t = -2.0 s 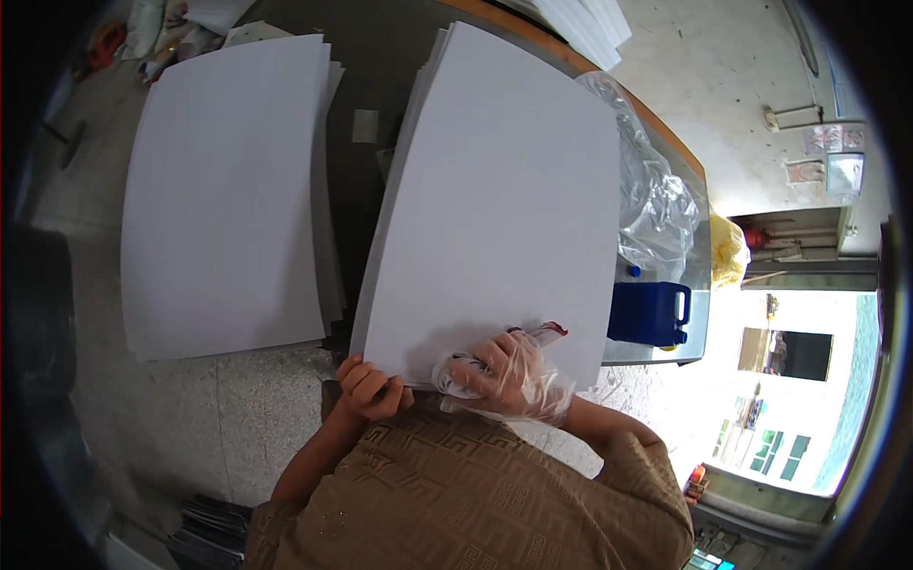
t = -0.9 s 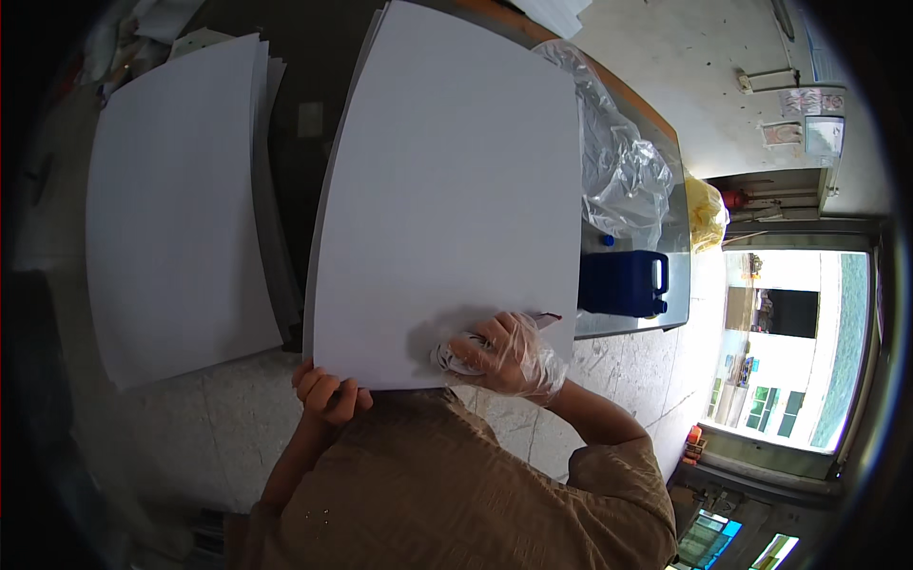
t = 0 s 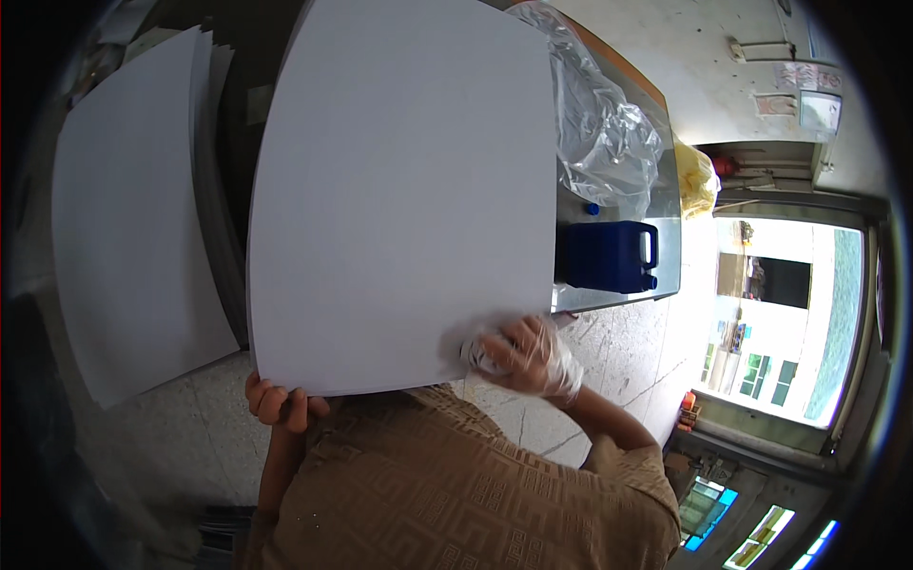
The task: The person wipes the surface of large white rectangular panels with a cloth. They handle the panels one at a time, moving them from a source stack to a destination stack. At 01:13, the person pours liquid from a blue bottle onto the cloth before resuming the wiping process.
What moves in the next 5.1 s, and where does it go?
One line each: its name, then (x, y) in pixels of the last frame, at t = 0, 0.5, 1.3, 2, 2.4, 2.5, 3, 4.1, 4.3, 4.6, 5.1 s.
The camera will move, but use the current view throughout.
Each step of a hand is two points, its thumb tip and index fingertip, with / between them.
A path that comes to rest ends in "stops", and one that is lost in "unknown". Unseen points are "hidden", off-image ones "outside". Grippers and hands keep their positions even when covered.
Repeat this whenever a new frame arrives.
white cloth with dark red trim: (492, 352) (515, 14) (521, 164) (397, 312) (596, 279) (611, 300) (576, 363) (534, 330) (575, 360) (584, 345) (483, 231)
large white rectangular panel: (407, 185) (399, 164) (403, 165) (394, 176) (394, 195) (400, 199) (425, 183) (416, 153) (296, 128) (109, 149) (132, 194)
left hand: (315, 403)/(299, 392) (301, 406)/(288, 400) (307, 393)/(297, 389) (313, 376)/(306, 377) (322, 399)/(307, 374) (329, 406)/(303, 361) (399, 271)/(376, 192) (228, 255)/(221, 217) (102, 319)/(90, 271) (47, 349)/(42, 320) (82, 330)/(81, 313)
right hand: (476, 353)/(481, 320) (497, 19)/(508, 9) (510, 167)/(523, 141) (389, 335)/(376, 295) (590, 263)/(593, 247) (640, 272)/(629, 259) (622, 354)/(609, 330) (577, 307)/(551, 292) (619, 339)/(585, 316) (633, 320)/(582, 284) (460, 265)/(505, 196)

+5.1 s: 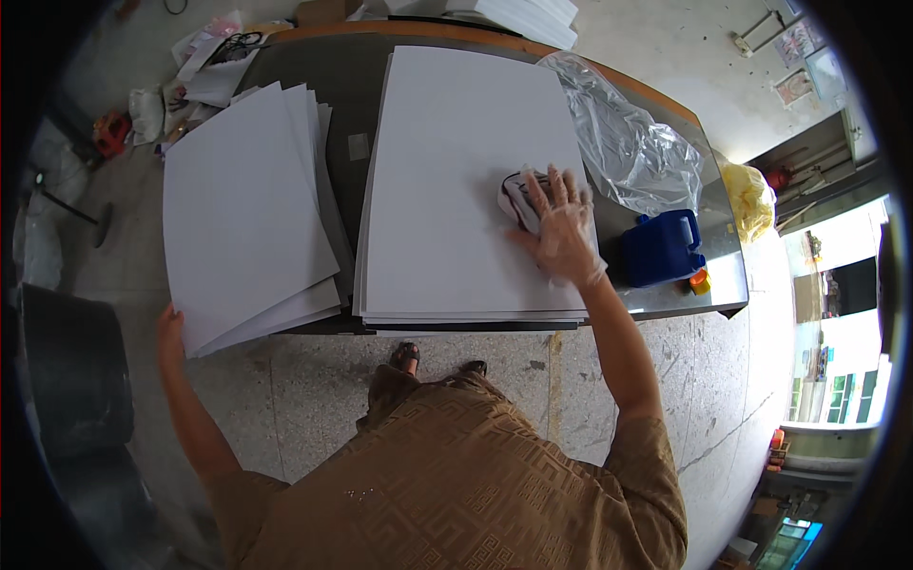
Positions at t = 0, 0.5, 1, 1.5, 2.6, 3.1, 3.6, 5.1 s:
white cloth with dark red trim: (528, 201) (518, 223) (613, 258) (673, 355) (658, 358) (635, 344) (634, 350) (615, 354)
blue plastic bottle: (660, 248) (660, 248) (660, 248) (660, 248) (660, 266) (664, 296) (659, 299) (651, 302)
left hand: (178, 310)/(179, 299) (195, 303)/(182, 290) (290, 257)/(286, 234) (621, 306)/(628, 289) (671, 259)/(687, 266) (669, 314)/(682, 319) (662, 328)/(671, 332) (650, 345)/(651, 343)
right hand: (516, 232)/(537, 172) (519, 258)/(527, 203) (648, 273)/(615, 234) (675, 366)/(674, 340) (668, 369)/(664, 346) (646, 350)/(642, 334) (645, 355)/(641, 339) (626, 361)/(622, 343)

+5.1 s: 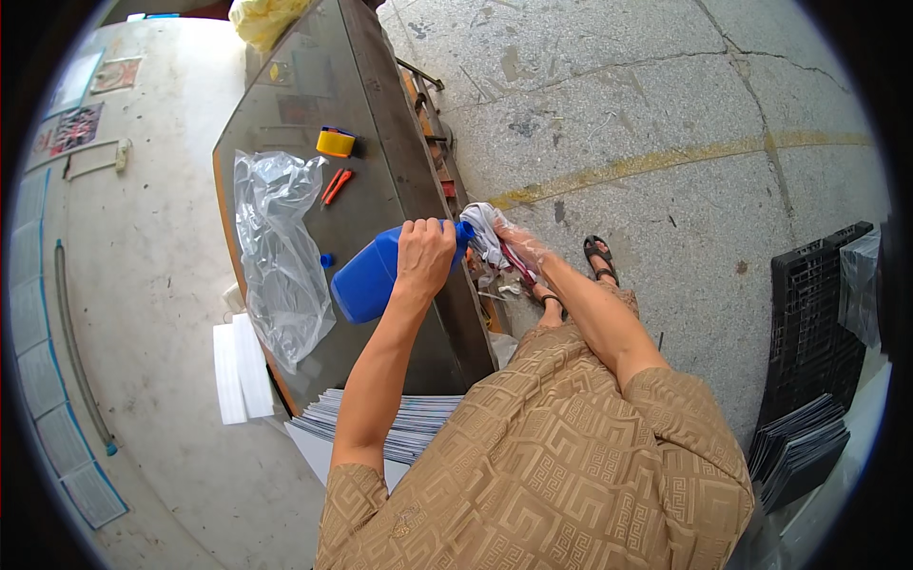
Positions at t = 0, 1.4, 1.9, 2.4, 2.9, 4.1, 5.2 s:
white cloth with dark red trim: (491, 235) (468, 228) (469, 231) (474, 230) (476, 230) (464, 229) (367, 224)
blue plastic bottle: (392, 268) (379, 286) (387, 286) (392, 281) (396, 276) (380, 287) (320, 329)
left hand: (447, 238)/(443, 236) (428, 264)/(420, 252) (438, 265)/(437, 254) (449, 261)/(447, 250) (453, 256)/(455, 248) (425, 269)/(420, 252) (303, 327)/(283, 310)
right hand: (494, 215)/(474, 220) (473, 202)/(449, 209) (475, 205)/(454, 216) (480, 209)/(459, 220) (484, 209)/(460, 217) (470, 202)/(447, 210) (349, 193)/(333, 219)

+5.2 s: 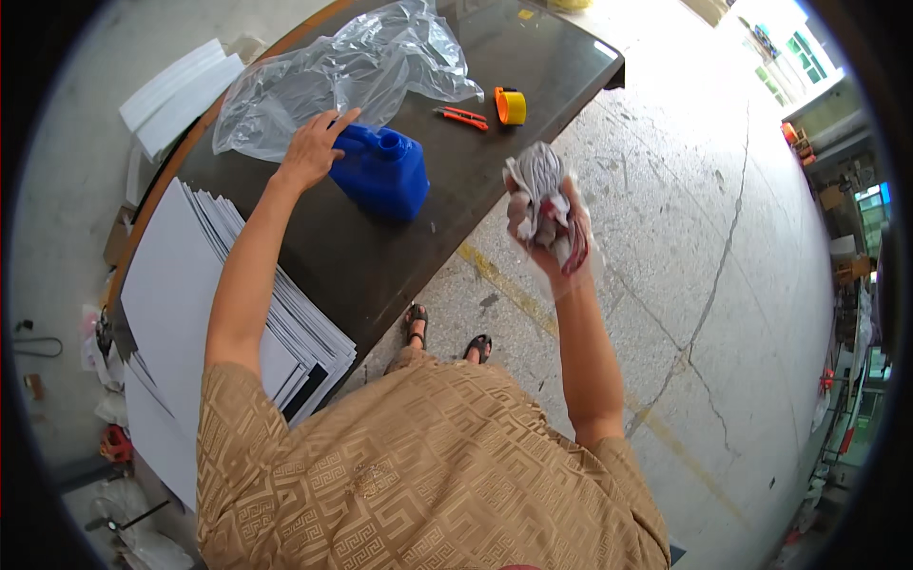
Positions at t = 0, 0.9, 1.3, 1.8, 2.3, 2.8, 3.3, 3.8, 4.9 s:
white cloth with dark red trim: (544, 197) (189, 329) (178, 362) (159, 361) (179, 402) (228, 446) (146, 299) (154, 285) (203, 280)
large white rectangular panel: (183, 306) (183, 306) (183, 306) (183, 306) (183, 306) (183, 306) (207, 330) (207, 343) (202, 339)
left hand: (334, 144)/(349, 115) (259, 457)/(242, 452) (272, 447)/(255, 441) (264, 454)/(247, 449) (259, 462)/(244, 456) (269, 455)/(260, 453) (279, 454)/(269, 456) (277, 460)/(272, 464) (271, 471)/(262, 471)
right hand: (569, 177)/(532, 162) (170, 293)/(162, 335) (164, 341)/(168, 367) (139, 341)/(138, 359) (187, 417)/(176, 391) (246, 448)/(216, 449) (152, 304)/(138, 297) (165, 291)/(150, 284) (217, 276)/(195, 275)

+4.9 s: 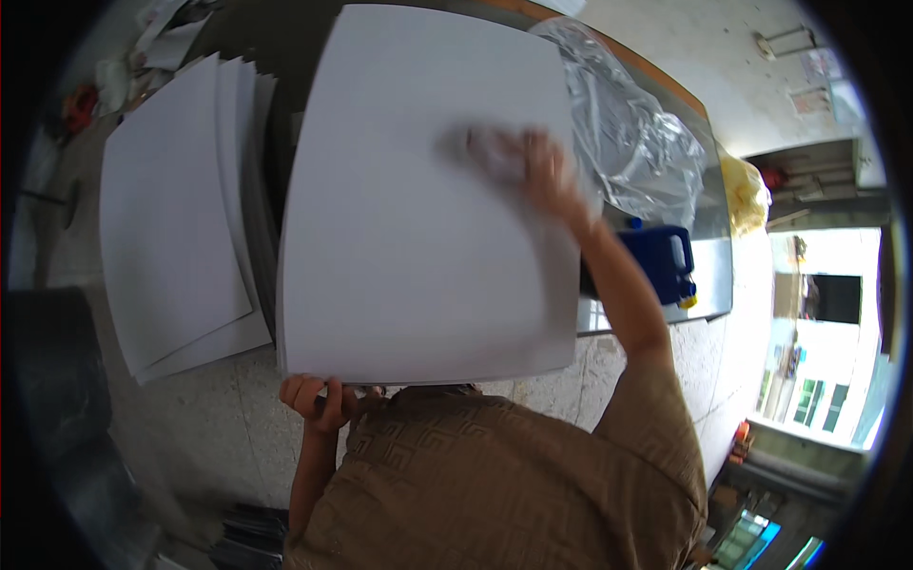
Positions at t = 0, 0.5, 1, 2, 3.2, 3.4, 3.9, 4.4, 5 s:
white cloth with dark red trim: (492, 151) (527, 152) (549, 82) (606, 328) (536, 364) (455, 331) (387, 294) (452, 354) (350, 363)
large white rectangular panel: (432, 192) (438, 176) (440, 181) (429, 204) (426, 243) (439, 234) (438, 217) (438, 209) (436, 204)
left hand: (343, 387)/(335, 380) (344, 394)/(332, 383) (337, 388)/(325, 376) (285, 360)/(278, 338) (340, 421)/(326, 399) (339, 397)/(332, 374) (340, 377)/(338, 355) (349, 371)/(346, 353) (341, 371)/(342, 356)
right hand: (508, 169)/(496, 140) (522, 172)/(521, 138) (546, 94)/(551, 74) (637, 313)/(608, 290) (560, 413)/(521, 312) (475, 370)/(458, 292) (427, 307)/(373, 264) (493, 350)/(449, 340) (393, 361)/(327, 357)

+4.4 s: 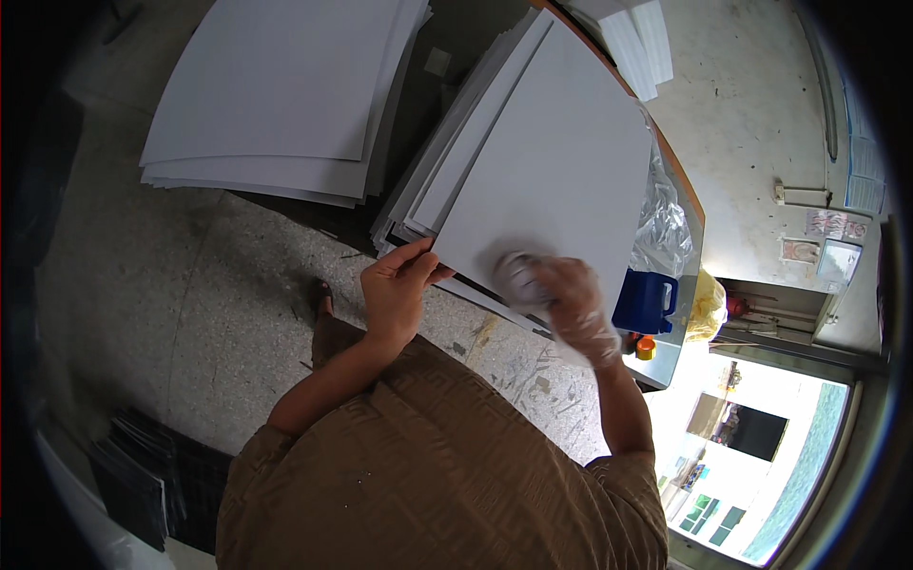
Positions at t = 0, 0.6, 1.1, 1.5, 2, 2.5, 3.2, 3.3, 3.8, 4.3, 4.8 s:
white cloth with dark red trim: (524, 278) (454, 240) (560, 33) (550, 58) (518, 227) (641, 115) (633, 345) (643, 326) (608, 211) (520, 190) (487, 190)
large white rectangular panel: (553, 171) (555, 167) (537, 168) (537, 164) (553, 162) (550, 165) (563, 179) (558, 179) outside (287, 55) (306, 43)
left hand: (431, 255)/(432, 239) (418, 253)/(419, 243) (415, 263)/(414, 255) (399, 263)/(400, 257) (390, 253)/(390, 247) (386, 254)/(386, 250) (431, 260)/(420, 232) (419, 245)/(405, 210) (111, 151)/(103, 136) (165, 150)/(165, 149) (349, 223)/(350, 205)
right hand: (553, 289)/(536, 260) (479, 260)/(454, 218) (567, 49)/(571, 22) (561, 79)/(563, 51) (520, 247)/(518, 205) (628, 118)/(642, 103) (647, 346)/(637, 326) (659, 332)/(641, 307) (604, 232)/(618, 194) (530, 228)/(537, 179) (489, 211)/(513, 161)

